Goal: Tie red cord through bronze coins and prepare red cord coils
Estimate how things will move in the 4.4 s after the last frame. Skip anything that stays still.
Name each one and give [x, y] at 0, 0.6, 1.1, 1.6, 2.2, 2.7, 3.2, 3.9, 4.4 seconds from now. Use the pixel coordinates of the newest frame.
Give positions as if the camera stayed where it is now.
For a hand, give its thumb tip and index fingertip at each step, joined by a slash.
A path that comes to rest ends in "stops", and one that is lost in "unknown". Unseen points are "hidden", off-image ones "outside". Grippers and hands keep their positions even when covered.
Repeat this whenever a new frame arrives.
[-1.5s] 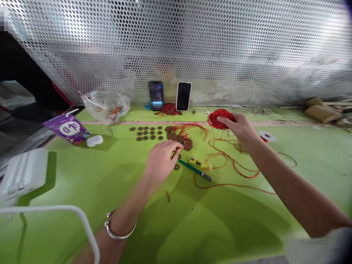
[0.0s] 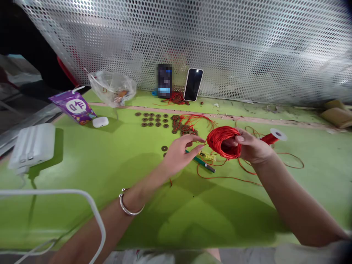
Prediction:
coil of red cord: [224, 142] [228, 141] [238, 135] [239, 132] [236, 134] [232, 136] [226, 145] [202, 164] [192, 150]
left hand: [204, 145]/[205, 144] [194, 137]/[193, 141] [188, 130]/[183, 136] [184, 123]/[184, 131] [179, 119]/[180, 125] [172, 117]/[175, 122] unknown
right hand: [234, 140]/[235, 147] [240, 137]/[241, 147] [254, 129]/[250, 139] [254, 128]/[251, 138] [251, 129]/[249, 139] [246, 131]/[244, 141] [232, 145]/[230, 150] [220, 167]/[217, 153] [241, 148]/[245, 147]

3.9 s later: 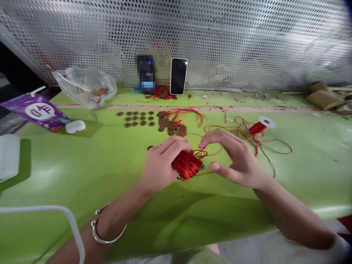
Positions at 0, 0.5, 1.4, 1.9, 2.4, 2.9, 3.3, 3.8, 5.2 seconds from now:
coil of red cord: [186, 164] [176, 151] [178, 154] [186, 167] [186, 174] [187, 175] [186, 177] [184, 186] [181, 190]
left hand: [185, 156]/[190, 156] [171, 148]/[176, 141] [180, 147]/[178, 142] [192, 157]/[187, 158] [196, 158]/[187, 162] [193, 157]/[188, 163] [189, 157]/[186, 166] [188, 158]/[181, 174] [194, 169]/[190, 170]
right hand: [203, 167]/[200, 151] [225, 144]/[228, 144] [279, 151]/[266, 149] [205, 164]/[198, 162] [202, 158]/[197, 153] [203, 159]/[204, 160] [204, 161]/[196, 161] [203, 191]/[191, 178] [198, 199]/[187, 204]

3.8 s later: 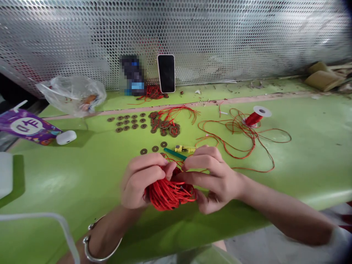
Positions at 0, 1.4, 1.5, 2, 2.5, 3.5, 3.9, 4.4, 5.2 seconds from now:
coil of red cord: [169, 192] [165, 197] [166, 197] [171, 191] [172, 164] [178, 148] [183, 150] [180, 147] [185, 140]
left hand: [172, 162]/[165, 180] [173, 176]/[174, 175] [172, 174]/[174, 174] [176, 168]/[180, 170] [173, 152]/[175, 152] [174, 151]/[177, 150] [189, 163]/[185, 161] [183, 148]/[176, 157] [192, 146]/[185, 140]
right hand: [193, 194]/[178, 183] [186, 204]/[175, 210] [186, 207]/[177, 208] [177, 214]/[176, 194] [179, 184]/[180, 178] [187, 165]/[175, 147] [196, 159]/[187, 150] [185, 159]/[181, 149] [189, 145]/[187, 138]

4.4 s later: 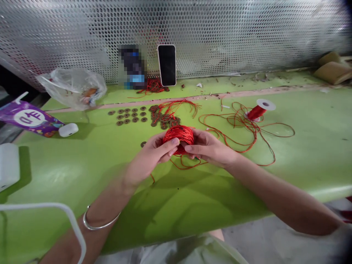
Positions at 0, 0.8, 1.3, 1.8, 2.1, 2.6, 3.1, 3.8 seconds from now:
coil of red cord: [179, 139] [184, 132] [189, 133] [198, 121] [197, 121] [203, 116] [207, 110] [197, 132]
left hand: [182, 140]/[175, 149] [192, 138]/[185, 133] [191, 132]/[188, 138] [188, 146]/[176, 135] [201, 165]/[198, 155] [189, 160]/[188, 162] [165, 173]/[177, 177] unknown
right hand: [184, 150]/[181, 141] [189, 137]/[187, 130] [198, 135]/[195, 136] [204, 121]/[201, 126] [204, 119]/[199, 127] [211, 115]/[211, 119] [215, 109]/[216, 113] [208, 138]/[210, 142]

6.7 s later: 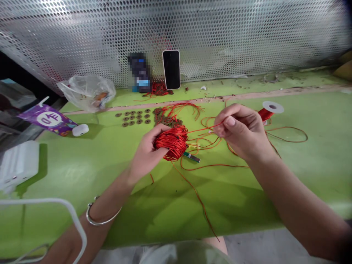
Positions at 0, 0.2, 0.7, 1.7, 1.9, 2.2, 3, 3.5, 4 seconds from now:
coil of red cord: [172, 142] [175, 145] [180, 156] [188, 172] [186, 167] [183, 166] [183, 172] [165, 148] [169, 145]
left hand: [168, 146]/[174, 137] [170, 149]/[177, 140] [179, 155]/[181, 149] [188, 170]/[189, 166] [185, 165]/[186, 161] [188, 163]/[184, 158] [191, 167]/[182, 158] [166, 144]/[164, 138] [171, 147]/[166, 134]
right hand: [225, 120]/[222, 122] [219, 126]/[217, 127] [212, 122]/[203, 129] [190, 154]/[189, 155] [191, 154]/[189, 155] [190, 161]/[188, 158] [188, 159]/[184, 160] [192, 150]/[189, 145] [201, 137]/[201, 145]

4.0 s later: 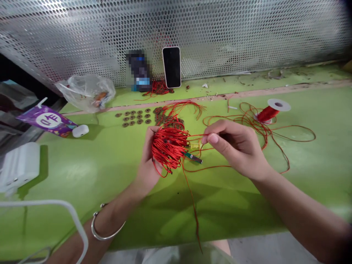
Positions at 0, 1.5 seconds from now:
coil of red cord: [169, 147] [183, 161]
left hand: [172, 150]/[167, 135] [190, 163]/[185, 147]
right hand: [204, 138]/[203, 146] [191, 149]/[188, 148]

